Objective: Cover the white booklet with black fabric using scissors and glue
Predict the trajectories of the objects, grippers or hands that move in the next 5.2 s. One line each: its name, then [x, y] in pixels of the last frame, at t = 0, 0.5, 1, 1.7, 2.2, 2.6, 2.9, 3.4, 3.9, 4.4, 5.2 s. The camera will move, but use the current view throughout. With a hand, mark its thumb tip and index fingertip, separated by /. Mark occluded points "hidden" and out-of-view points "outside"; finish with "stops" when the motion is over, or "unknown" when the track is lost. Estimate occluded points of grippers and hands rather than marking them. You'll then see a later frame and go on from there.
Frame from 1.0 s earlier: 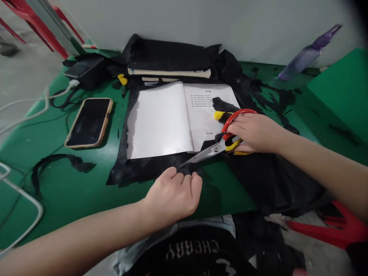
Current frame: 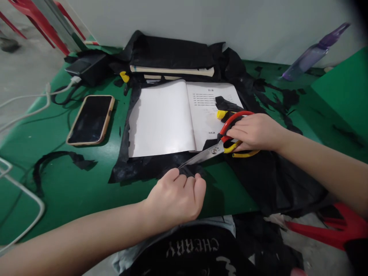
red and yellow scissors: [219, 148] [218, 149] [213, 152] [214, 153] [212, 156] [209, 155] [217, 139] [231, 113] [233, 112] [234, 109] [242, 127]
small black fabric scrap: [190, 170] [188, 173] [191, 169] [194, 162] [194, 158] [196, 145] [159, 105] [130, 96] [141, 86] stops
left hand: [198, 181]/[198, 181] [199, 185]/[201, 183] [197, 182]/[199, 178] [190, 164]/[189, 169] [190, 163]/[188, 168] [185, 149]/[184, 153] [143, 103]/[142, 107] [121, 104]/[126, 108] [118, 127]/[129, 120] [104, 172]/[108, 161] [93, 193]/[96, 168]
right hand: [230, 144]/[229, 137] [229, 151]/[228, 137] [222, 151]/[221, 137] [224, 157]/[222, 139] [220, 164]/[221, 140] [219, 161]/[222, 142] [224, 146]/[234, 134] [233, 124]/[244, 109] [234, 123]/[245, 112] [233, 114]/[230, 115] [244, 139]/[251, 137]

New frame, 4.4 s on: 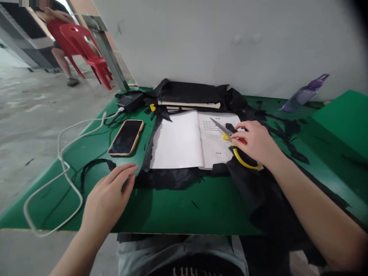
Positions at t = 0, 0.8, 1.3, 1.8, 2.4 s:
red and yellow scissors: [231, 136] [239, 149] [239, 120] [236, 124] [236, 124]
yellow glue stick: [227, 138] [227, 138] [227, 138] [228, 135] [185, 198]
left hand: [134, 177]/[138, 169] [126, 191]/[133, 171] [126, 190]/[130, 169] [128, 187]/[130, 180] [132, 189]/[132, 181]
right hand: [234, 138]/[232, 139] [245, 160]/[252, 159] [246, 127]/[244, 117] [230, 136]/[231, 136] [188, 205]/[180, 181]

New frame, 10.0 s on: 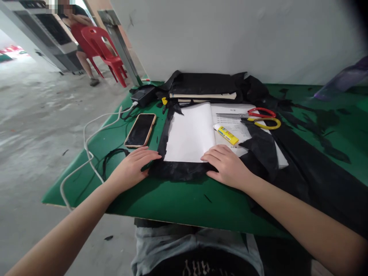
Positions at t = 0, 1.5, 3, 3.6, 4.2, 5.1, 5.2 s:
large black fabric sheet: [183, 170] [180, 153] [183, 154] [180, 170] stops
left hand: [147, 166]/[161, 158] [158, 154]/[154, 139] [171, 167]/[168, 144] [154, 165]/[160, 157] [148, 169]/[160, 159] stops
right hand: [207, 169]/[202, 161] [205, 155]/[204, 156] [206, 156]/[205, 154] [202, 172]/[195, 160] [165, 147]/[157, 133] [166, 160]/[155, 153] [166, 162]/[156, 156]

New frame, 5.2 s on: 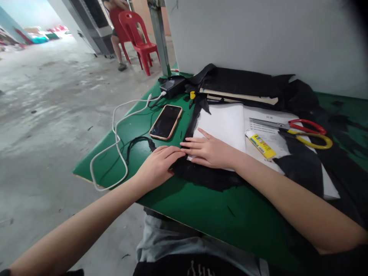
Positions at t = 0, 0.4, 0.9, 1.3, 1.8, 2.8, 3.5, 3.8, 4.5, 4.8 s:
large black fabric sheet: [207, 176] [208, 178] [209, 177] [210, 175] [212, 173] [207, 160] stops
left hand: [171, 164]/[185, 156] [173, 161]/[182, 155] [174, 160]/[183, 156] [173, 159]/[183, 151] [176, 157]/[182, 138] [184, 153]/[181, 128] [182, 153]/[181, 137] [182, 154]/[182, 141] [183, 155]/[186, 142] [182, 155]/[184, 144]
right hand: [193, 161]/[182, 153] [195, 163]/[183, 158] [195, 164]/[186, 161] [197, 157]/[187, 162] [183, 173]/[192, 160] [190, 142]/[189, 143] [192, 143]/[192, 146] [192, 142]/[192, 146] [187, 145]/[194, 138] [188, 140]/[190, 136]

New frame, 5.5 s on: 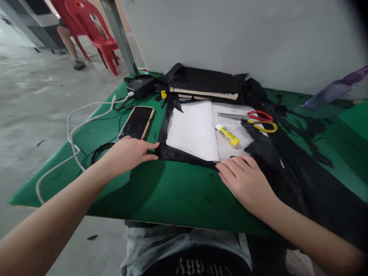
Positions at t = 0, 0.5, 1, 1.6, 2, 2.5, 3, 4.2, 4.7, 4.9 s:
red and yellow scissors: [249, 120] [249, 120] [249, 120] [249, 120] [249, 120] [249, 120] [249, 120] [252, 116] [284, 103] [264, 128]
left hand: [157, 156]/[158, 145] [158, 155]/[159, 145] [157, 157]/[158, 145] [157, 156]/[158, 144] [165, 155]/[165, 134] [177, 165]/[174, 140] [175, 165]/[168, 141] [175, 161]/[165, 139] unknown
right hand: [224, 172]/[217, 169] [228, 170]/[218, 165] [221, 163]/[226, 168] [204, 176]/[199, 158] [207, 175]/[201, 158] [228, 155]/[227, 133] [249, 138]/[247, 131] [267, 121]/[262, 116] [283, 118]/[284, 110] [264, 143]/[268, 127]

